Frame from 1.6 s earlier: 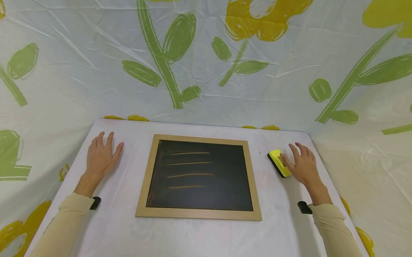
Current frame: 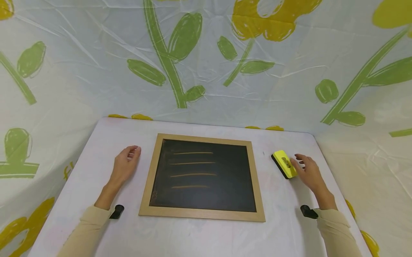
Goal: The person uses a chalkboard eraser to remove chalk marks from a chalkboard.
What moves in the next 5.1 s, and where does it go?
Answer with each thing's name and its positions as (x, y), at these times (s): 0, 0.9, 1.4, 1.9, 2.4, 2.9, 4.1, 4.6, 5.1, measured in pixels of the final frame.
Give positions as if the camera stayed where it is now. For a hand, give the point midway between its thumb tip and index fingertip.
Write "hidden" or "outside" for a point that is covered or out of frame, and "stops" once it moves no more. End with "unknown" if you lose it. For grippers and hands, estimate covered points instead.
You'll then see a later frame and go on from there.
yellow chalkboard eraser: (285, 164) (283, 164) (283, 164) (282, 161) (280, 156) (272, 153) (250, 149) (241, 150) (230, 151)
left hand: (145, 148) (157, 155) (160, 158) stops
right hand: (300, 158) (289, 159) (288, 160) (287, 158) (285, 155) (278, 152) (255, 149) (245, 150) (235, 152)

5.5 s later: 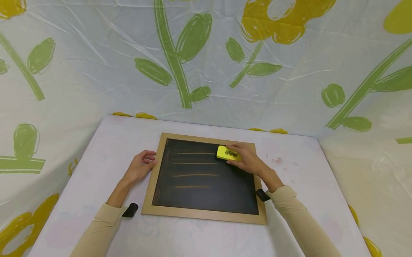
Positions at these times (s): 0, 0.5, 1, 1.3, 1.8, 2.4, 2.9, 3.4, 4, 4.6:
yellow chalkboard eraser: (229, 153) (226, 153) (219, 153) (215, 152) (203, 152) (189, 152) (183, 152) (189, 151) (205, 152) (221, 152)
right hand: (233, 154) (230, 154) (223, 153) (219, 153) (208, 153) (193, 153) (187, 153) (194, 153) (210, 153) (226, 152)

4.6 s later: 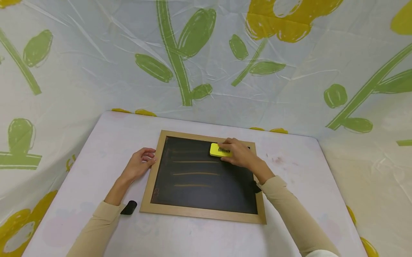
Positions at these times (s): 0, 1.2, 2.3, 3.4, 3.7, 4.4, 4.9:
yellow chalkboard eraser: (221, 151) (232, 160) (215, 160) (192, 160) (184, 160) (180, 159) (192, 159)
right hand: (227, 151) (236, 162) (220, 161) (197, 161) (188, 161) (185, 160) (197, 160)

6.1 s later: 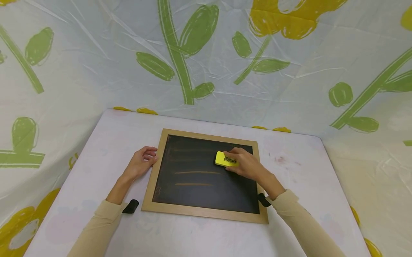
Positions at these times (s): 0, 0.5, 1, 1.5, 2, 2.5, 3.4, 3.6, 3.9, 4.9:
yellow chalkboard eraser: (227, 160) (229, 161) (233, 169) (234, 177) (232, 178) (227, 176) (212, 172) (207, 171) (200, 171) (182, 171)
right hand: (232, 161) (233, 162) (237, 170) (238, 178) (237, 179) (231, 177) (215, 173) (210, 172) (204, 172) (184, 172)

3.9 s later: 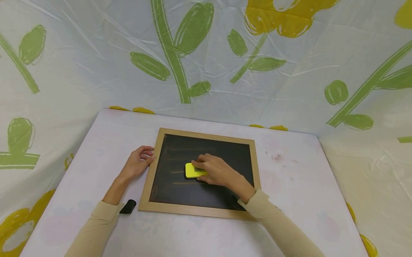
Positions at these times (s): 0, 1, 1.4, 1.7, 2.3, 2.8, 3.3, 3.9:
yellow chalkboard eraser: (198, 171) (179, 171) (181, 171) (191, 171) (213, 171) (222, 173) (222, 175) (224, 185)
right hand: (201, 172) (181, 172) (184, 172) (194, 172) (216, 172) (226, 173) (226, 177) (227, 187)

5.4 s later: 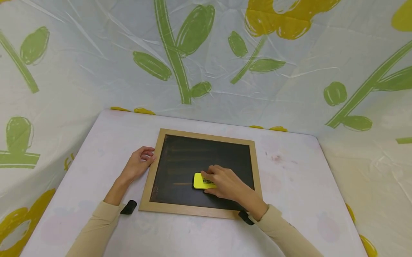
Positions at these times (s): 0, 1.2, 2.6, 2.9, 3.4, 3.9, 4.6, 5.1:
yellow chalkboard eraser: (207, 181) (179, 179) (207, 181) (215, 182) (217, 183) (228, 177) (247, 166) (264, 161)
right hand: (209, 183) (182, 181) (210, 182) (218, 184) (221, 185) (232, 179) (253, 168) (268, 160)

